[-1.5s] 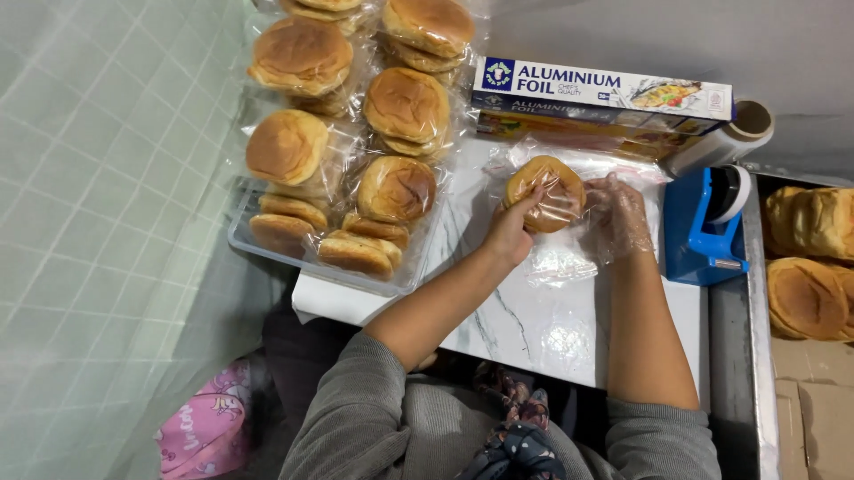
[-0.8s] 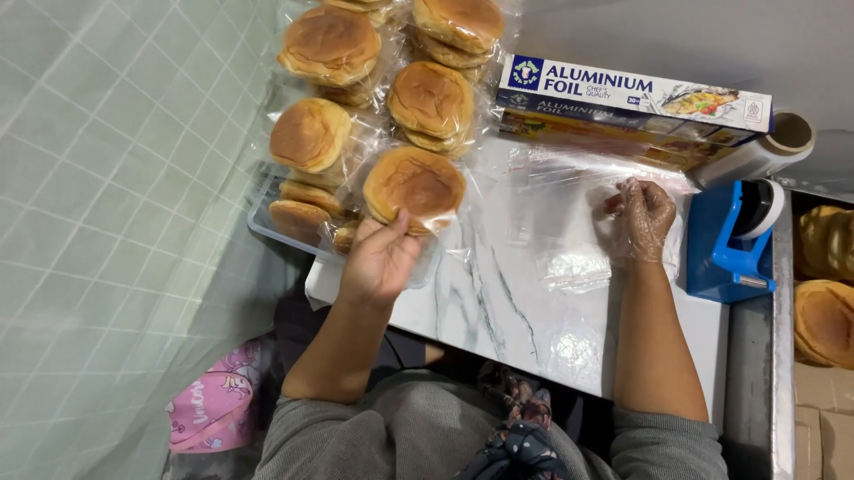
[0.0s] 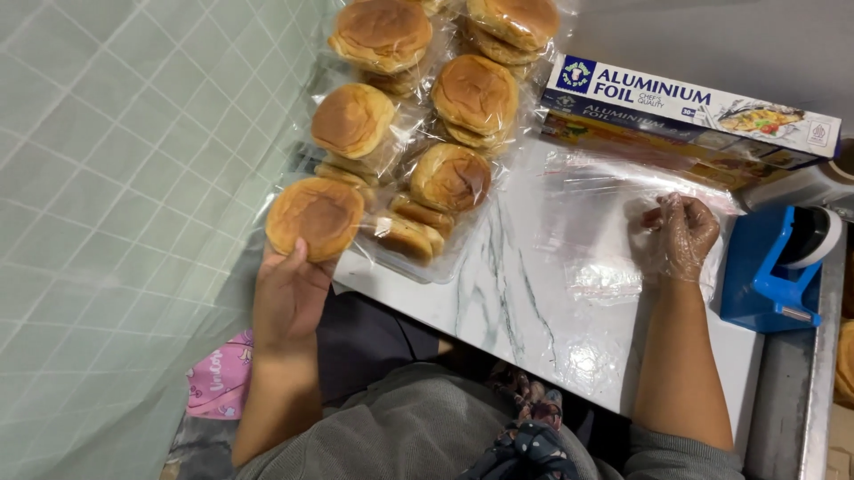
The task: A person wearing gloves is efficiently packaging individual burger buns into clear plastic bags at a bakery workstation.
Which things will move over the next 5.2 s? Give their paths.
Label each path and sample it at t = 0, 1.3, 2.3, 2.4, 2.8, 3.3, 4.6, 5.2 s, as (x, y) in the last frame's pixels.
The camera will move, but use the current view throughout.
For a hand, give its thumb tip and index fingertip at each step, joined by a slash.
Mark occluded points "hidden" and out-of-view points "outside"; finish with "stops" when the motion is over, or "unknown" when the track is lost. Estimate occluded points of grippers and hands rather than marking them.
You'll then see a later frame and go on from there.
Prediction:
wrapped burger bun: (314, 219) (265, 145) (342, 99) stops
left hand: (306, 238)/(297, 202) (259, 168)/(216, 141) (342, 93)/(279, 68) (325, 90)/(265, 70) (273, 112)/(244, 94) (270, 108)/(244, 81) (633, 274)/(655, 245) (618, 210)/(649, 196)
right hand: (667, 192)/(663, 202) (668, 193)/(664, 204) (670, 194)/(661, 202) (668, 194)/(661, 203) (670, 193)/(661, 202) (671, 192)/(661, 202) (776, 216)/(737, 225) (786, 216)/(753, 220)

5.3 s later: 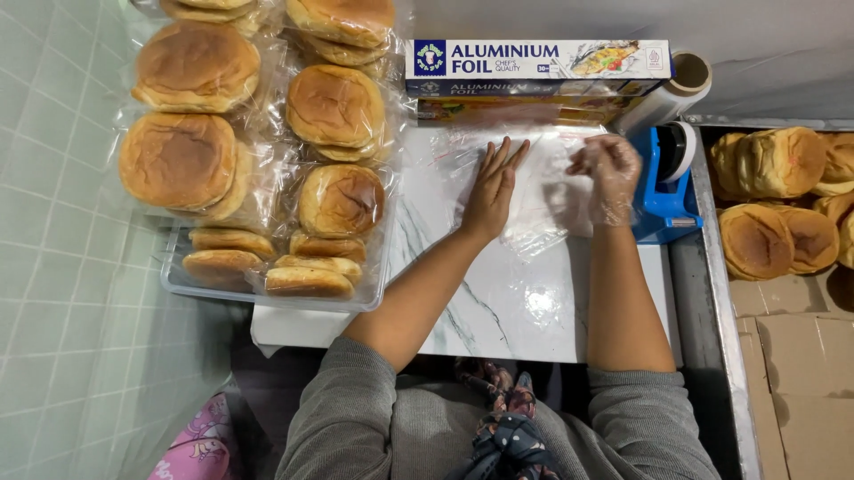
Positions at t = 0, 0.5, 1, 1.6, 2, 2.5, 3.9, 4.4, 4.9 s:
left hand: (506, 169)/(527, 145) (537, 193)/(538, 151) (528, 200)/(532, 159) (507, 181)/(524, 165) (510, 199)/(523, 157) (525, 199)/(518, 149) (531, 207)/(557, 175) (530, 195)/(549, 172) (504, 177)/(518, 159)
right hand: (591, 142)/(591, 141) (533, 189)/(521, 153) (541, 168)/(544, 151) (551, 161)/(550, 144) (546, 165)/(547, 141) (533, 174)/(542, 142) (554, 169)/(556, 139) (532, 180)/(541, 152) (523, 166)/(527, 172)

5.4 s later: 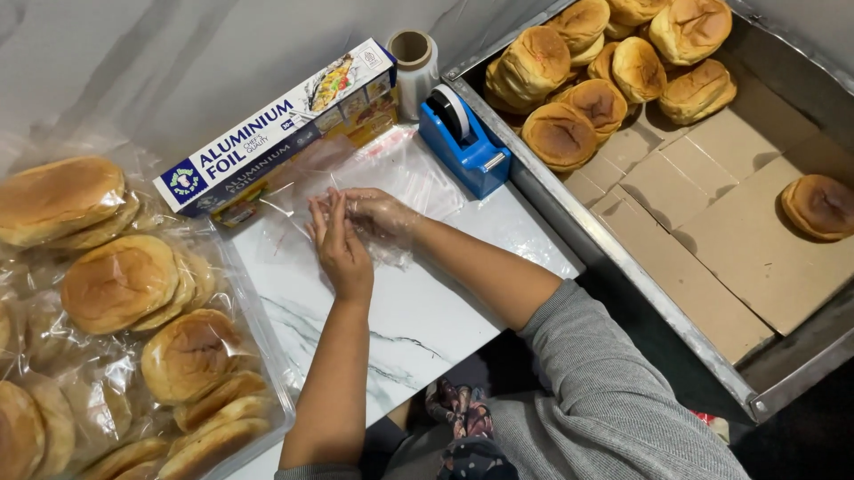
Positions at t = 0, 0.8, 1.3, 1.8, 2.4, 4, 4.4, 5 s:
burger bun: (690, 29) (690, 29) (690, 29) (690, 29) (690, 29) outside (568, 42) (366, 191)
clear plastic bag: (350, 207) (335, 194) (332, 188) (355, 188) (353, 213) (358, 210) (346, 211) (365, 209)
left hand: (346, 220)/(342, 195) (378, 230)/(367, 201) (381, 233)/(369, 202) (401, 243)/(350, 215) (295, 234)/(315, 217) (303, 233)/(326, 225) (297, 231)/(315, 227) (311, 224)/(314, 208)
right hand: (340, 204)/(322, 199) (349, 180)/(315, 155) (362, 163)/(314, 146) (384, 140)/(322, 134) (339, 231)/(316, 234) outside unknown

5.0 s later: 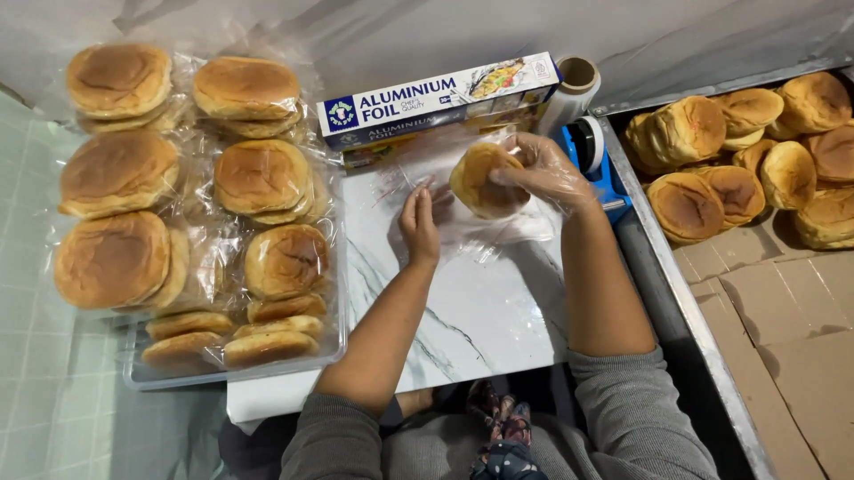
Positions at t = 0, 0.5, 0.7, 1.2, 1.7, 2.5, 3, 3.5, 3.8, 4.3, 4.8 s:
burger bun: (488, 180) (478, 185) (475, 189) (469, 195) (457, 192) (437, 179) (453, 175) (491, 172) (483, 193) (473, 208) (483, 197)
clear plastic bag: (474, 197) (481, 195) (478, 197) (476, 199) (472, 195) (449, 165) (462, 160) (496, 154) (484, 179) (477, 193) (482, 188)
left hand: (423, 190)/(428, 178) (471, 199)/(448, 171) (474, 203)/(454, 177) (481, 215)/(459, 188) (470, 201)/(450, 185) (420, 181)/(427, 170) (424, 183)/(443, 170) (437, 182)/(449, 179) (463, 196)/(447, 168) (431, 180)/(449, 174) (438, 179)/(444, 177)
right hand: (489, 178)/(497, 149) (484, 175)/(486, 159) (481, 185)/(484, 168) (486, 192)/(488, 175) (493, 172)/(488, 161) (532, 131)/(522, 123) (469, 175)/(473, 163) (508, 166)/(511, 159) (493, 187)/(490, 167) (496, 169)/(494, 158) (516, 163)/(520, 158)

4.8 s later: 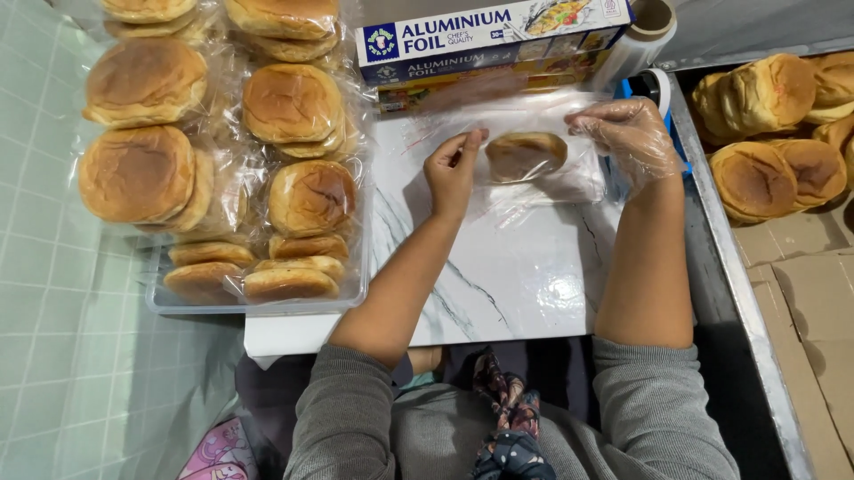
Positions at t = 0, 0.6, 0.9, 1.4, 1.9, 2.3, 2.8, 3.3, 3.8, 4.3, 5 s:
burger bun: (526, 156) (502, 128) (506, 142) (511, 141) (506, 139) (554, 84) (556, 91) (535, 115) (487, 145) (469, 134) (419, 151)
clear plastic bag: (526, 147) (507, 129) (510, 140) (511, 141) (506, 139) (552, 79) (557, 85) (535, 110) (487, 141) (468, 130) (420, 151)
left hand: (479, 133)/(485, 131) (481, 139)/(473, 137) (465, 132)/(466, 155) (476, 148)/(475, 163) (470, 141)/(472, 159) (487, 160)/(449, 127) (501, 179)/(505, 137) (483, 143)/(465, 114) (477, 137)/(482, 138) (478, 145)/(423, 119) (425, 154)/(405, 96)
right hand: (568, 121)/(572, 115) (555, 116)/(555, 119) (559, 116)/(563, 133) (557, 128)/(578, 119) (506, 171)/(511, 140) (566, 105)/(573, 91) (571, 102)/(590, 71) (554, 120)/(566, 93) (515, 151)/(522, 128) (526, 135)/(540, 117) (518, 157)/(534, 141)

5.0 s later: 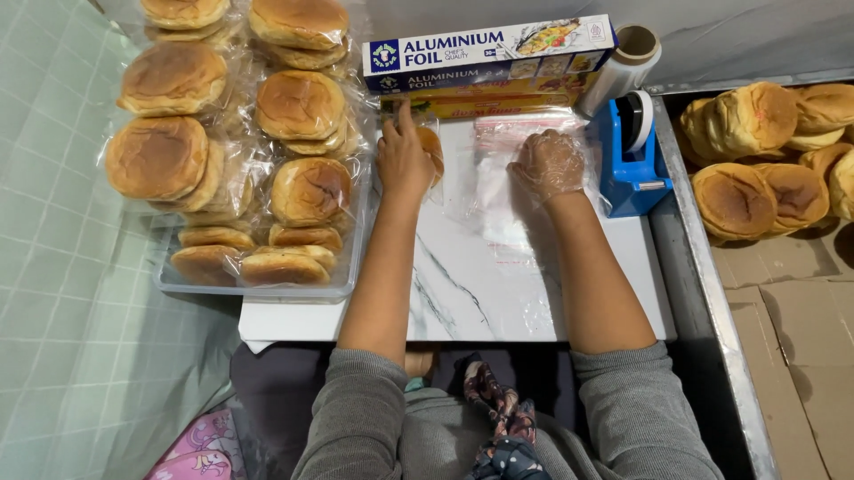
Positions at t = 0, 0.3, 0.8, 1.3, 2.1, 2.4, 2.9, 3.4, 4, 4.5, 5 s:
left hand: (424, 158)/(408, 103) (447, 165)/(443, 142) (468, 162)/(435, 141) (497, 195)/(511, 161) (513, 232)/(528, 186) stops
right hand: (515, 168)/(531, 153) (515, 168)/(531, 154) (516, 167)/(531, 152) (554, 138)/(551, 135) (560, 132)/(551, 126) (597, 115)/(589, 108) (669, 168)/(687, 186) (693, 175)/(712, 189) (701, 179)/(715, 191) (762, 200)/(758, 174) (718, 198)/(759, 195)

